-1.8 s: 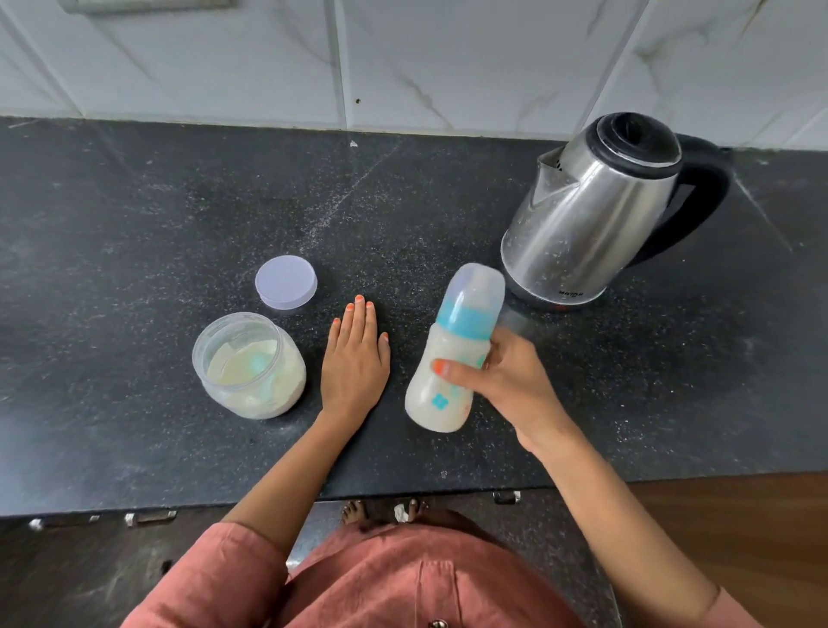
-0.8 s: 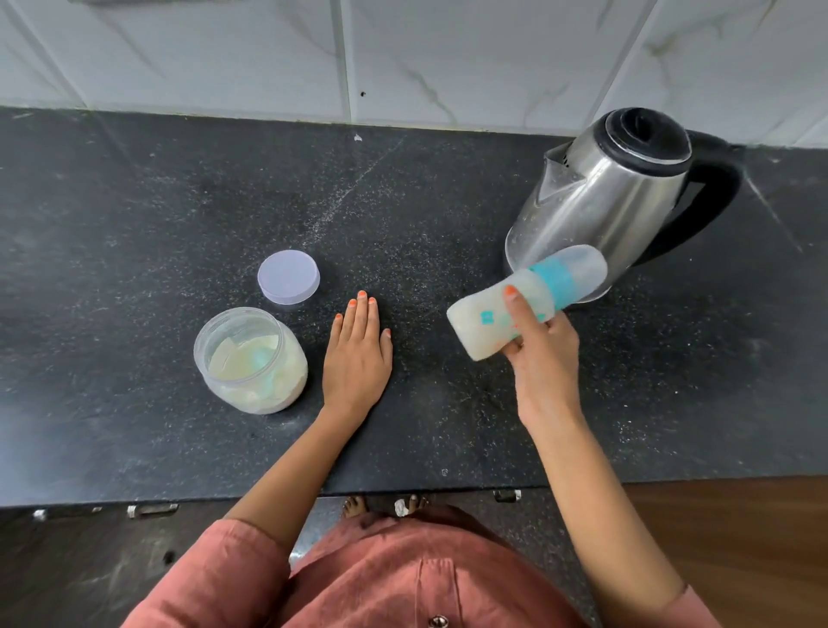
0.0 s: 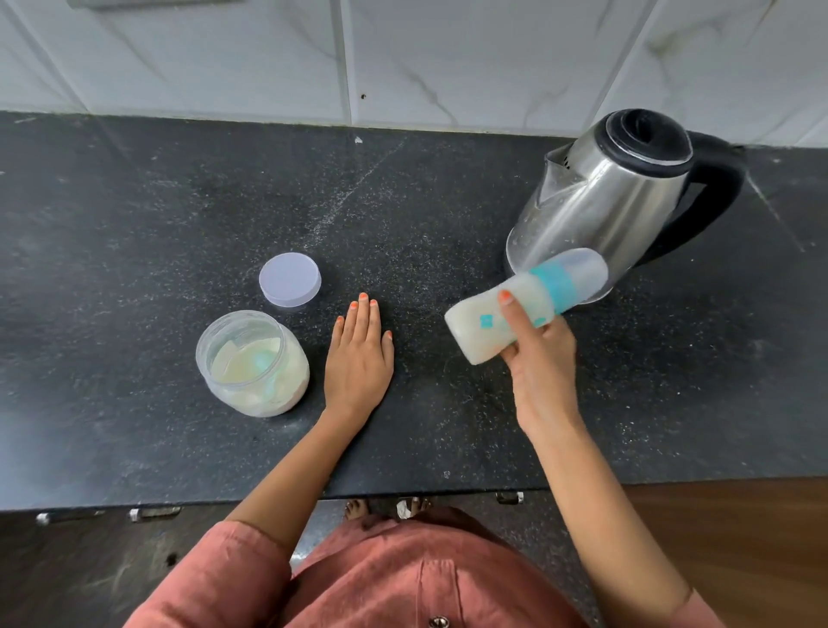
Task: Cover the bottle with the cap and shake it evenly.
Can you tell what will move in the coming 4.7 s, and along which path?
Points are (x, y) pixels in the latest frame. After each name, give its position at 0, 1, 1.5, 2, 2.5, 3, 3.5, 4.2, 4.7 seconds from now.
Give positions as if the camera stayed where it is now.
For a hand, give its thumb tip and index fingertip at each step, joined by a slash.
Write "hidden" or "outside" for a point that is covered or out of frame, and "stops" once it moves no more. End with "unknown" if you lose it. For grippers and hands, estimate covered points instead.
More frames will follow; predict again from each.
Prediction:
baby bottle with blue collar and clear cap: (524, 304) (463, 347) (518, 302) (487, 326) (452, 361) (474, 336) (518, 302) (477, 342) (532, 301)
right hand: (501, 297)/(511, 283) (446, 352)/(454, 329) (498, 296)/(504, 283) (464, 324)/(475, 305) (431, 375)/(440, 346) (460, 341)/(465, 317) (498, 295)/(505, 280) (460, 345)/(465, 323) (512, 296)/(519, 280)

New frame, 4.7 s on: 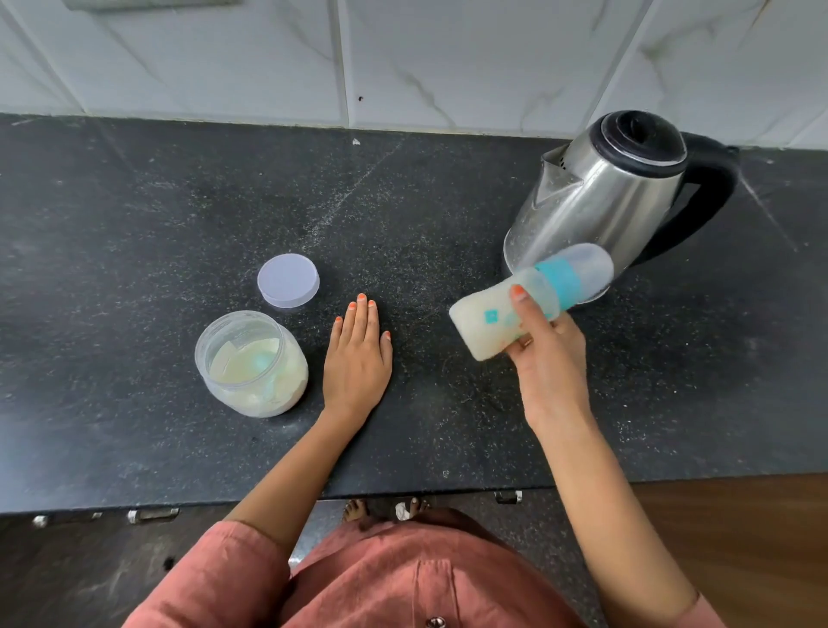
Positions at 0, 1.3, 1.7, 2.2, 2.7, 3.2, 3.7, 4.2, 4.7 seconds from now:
baby bottle with blue collar and clear cap: (529, 300) (489, 328) (481, 325) (494, 329) (499, 334) (499, 327) (472, 354) (525, 321) (514, 323)
right hand: (509, 295)/(516, 280) (469, 327)/(477, 308) (461, 325)/(470, 303) (517, 299)/(496, 295) (527, 320)/(468, 301) (495, 321)/(480, 302) (453, 368)/(469, 336) (523, 309)/(520, 300) (498, 322)/(504, 301)

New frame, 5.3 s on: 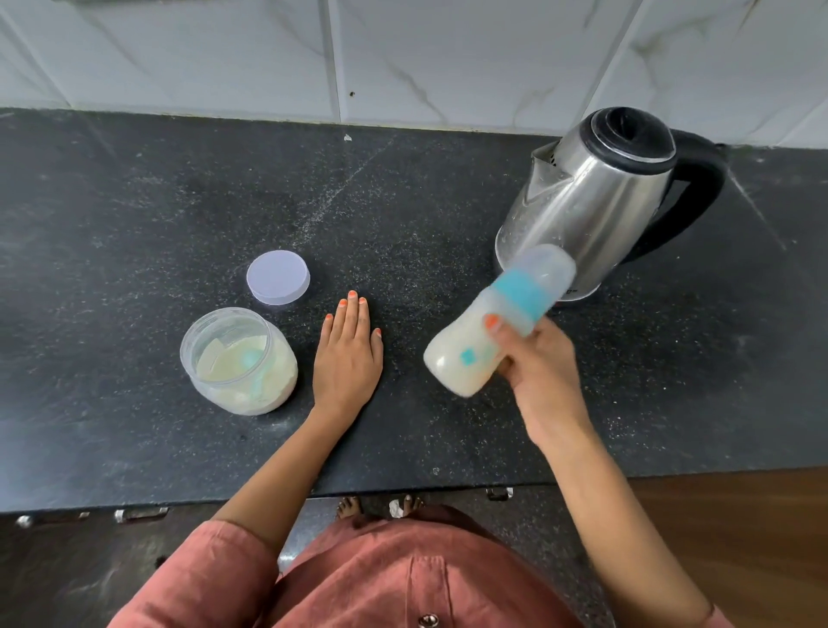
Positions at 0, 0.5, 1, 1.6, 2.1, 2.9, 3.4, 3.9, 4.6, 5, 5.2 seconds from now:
baby bottle with blue collar and clear cap: (498, 321) (524, 302) (463, 346) (534, 294) (465, 342) (468, 354) (512, 307) (530, 301) (545, 282) (533, 292) (462, 356)
right hand: (487, 323)/(490, 299) (505, 299)/(510, 280) (441, 359)/(454, 325) (495, 301)/(522, 272) (438, 371)/(462, 324) (445, 374)/(464, 335) (489, 313)/(509, 284) (503, 303)/(524, 278) (523, 277)/(539, 259) (514, 286)/(529, 269) (445, 369)/(458, 334)

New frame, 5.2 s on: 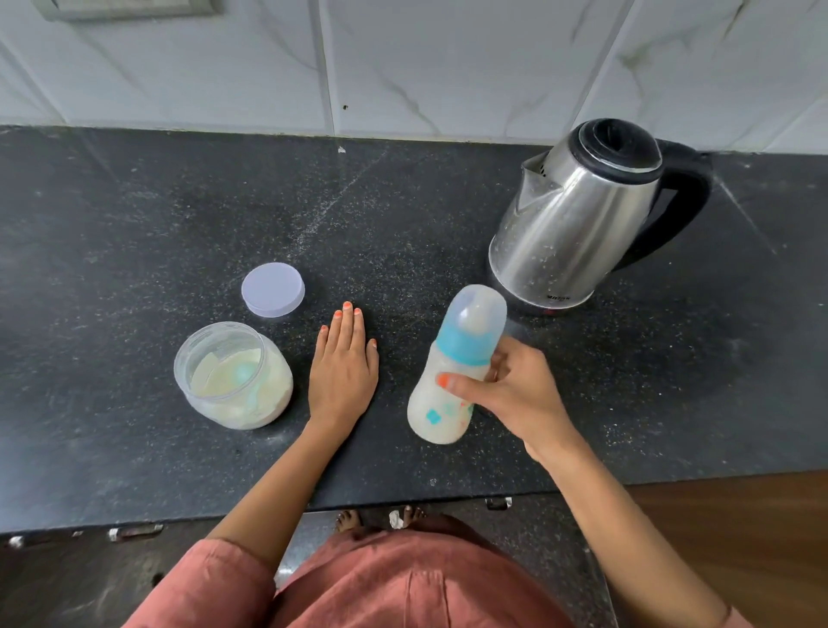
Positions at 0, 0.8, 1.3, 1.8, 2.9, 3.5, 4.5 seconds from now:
baby bottle with blue collar and clear cap: (455, 366) (469, 354) (528, 302) (471, 348) (506, 316) (472, 354) (513, 331)
right hand: (439, 380)/(451, 344) (457, 354)/(464, 331) (520, 294)/(523, 280) (453, 352)/(465, 323) (497, 311)/(503, 291) (461, 356)/(468, 329) (537, 318)/(473, 320)

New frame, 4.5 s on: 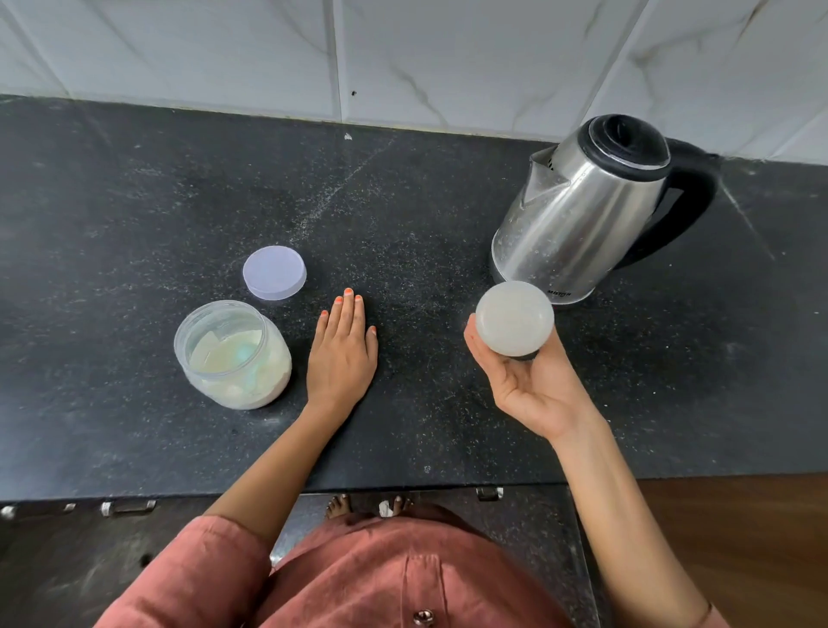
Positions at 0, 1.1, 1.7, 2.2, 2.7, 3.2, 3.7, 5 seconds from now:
baby bottle with blue collar and clear cap: (515, 321) (544, 300) (464, 362) (493, 322) (519, 307) (456, 351) (461, 351) (515, 300)
right hand: (540, 308)/(474, 309) (539, 292)/(544, 275) (450, 363)/(458, 337) (485, 313)/(488, 298) (512, 297)/(516, 282) (436, 361)/(453, 330) (445, 353)/(458, 330) (504, 298)/(511, 276)

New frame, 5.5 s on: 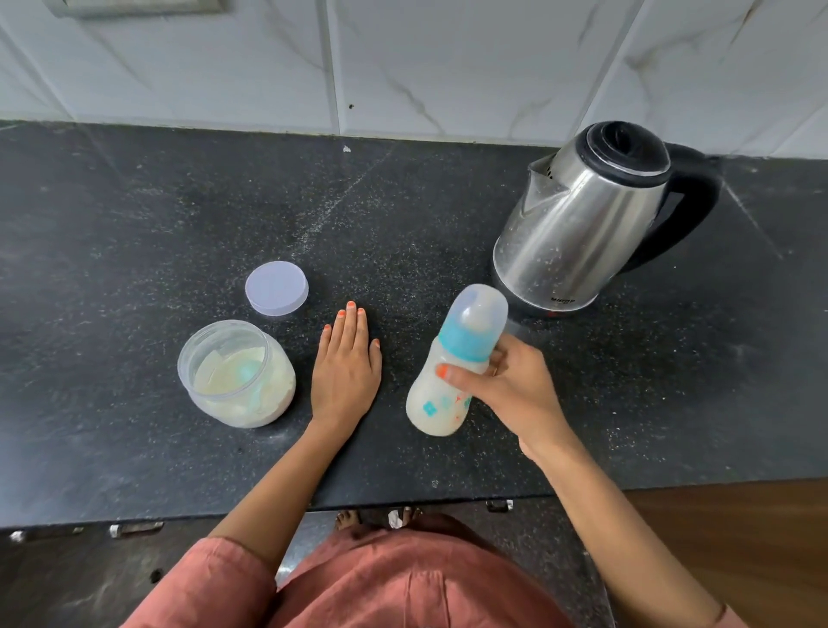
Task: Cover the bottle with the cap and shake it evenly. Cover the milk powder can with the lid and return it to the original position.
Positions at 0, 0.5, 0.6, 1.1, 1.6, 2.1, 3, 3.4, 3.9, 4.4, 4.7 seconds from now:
baby bottle with blue collar and clear cap: (457, 361) (457, 273) (452, 261) (433, 240) stops
round lavender lid: (277, 287) (277, 287) (277, 287) (277, 287) (277, 287) (277, 287) (273, 287) (277, 281) (235, 311) (213, 356) (215, 358)
clear plastic milk powder jar: (237, 374) (237, 374) (237, 374) (237, 374) (237, 374) (237, 374) (237, 374) (241, 367) (230, 372) (226, 382) (213, 384)
left hand: (373, 341)/(355, 313) (373, 341)/(356, 318) (373, 342)/(356, 321) (372, 339)/(358, 319) (374, 340)/(358, 320) (371, 335)/(357, 303) (211, 370)/(214, 280) (248, 414)/(244, 316) (241, 408)/(236, 322) (244, 409)/(243, 325) (236, 408)/(232, 325)
right hand: (440, 370)/(455, 339) (433, 275)/(456, 255) (429, 262)/(453, 244) (412, 249)/(435, 224) (412, 263)/(438, 228) (445, 285)/(445, 275) (259, 316)/(267, 255) (260, 310)/(270, 251) (209, 351)/(216, 269) (204, 398)/(187, 309) (202, 397)/(192, 313)

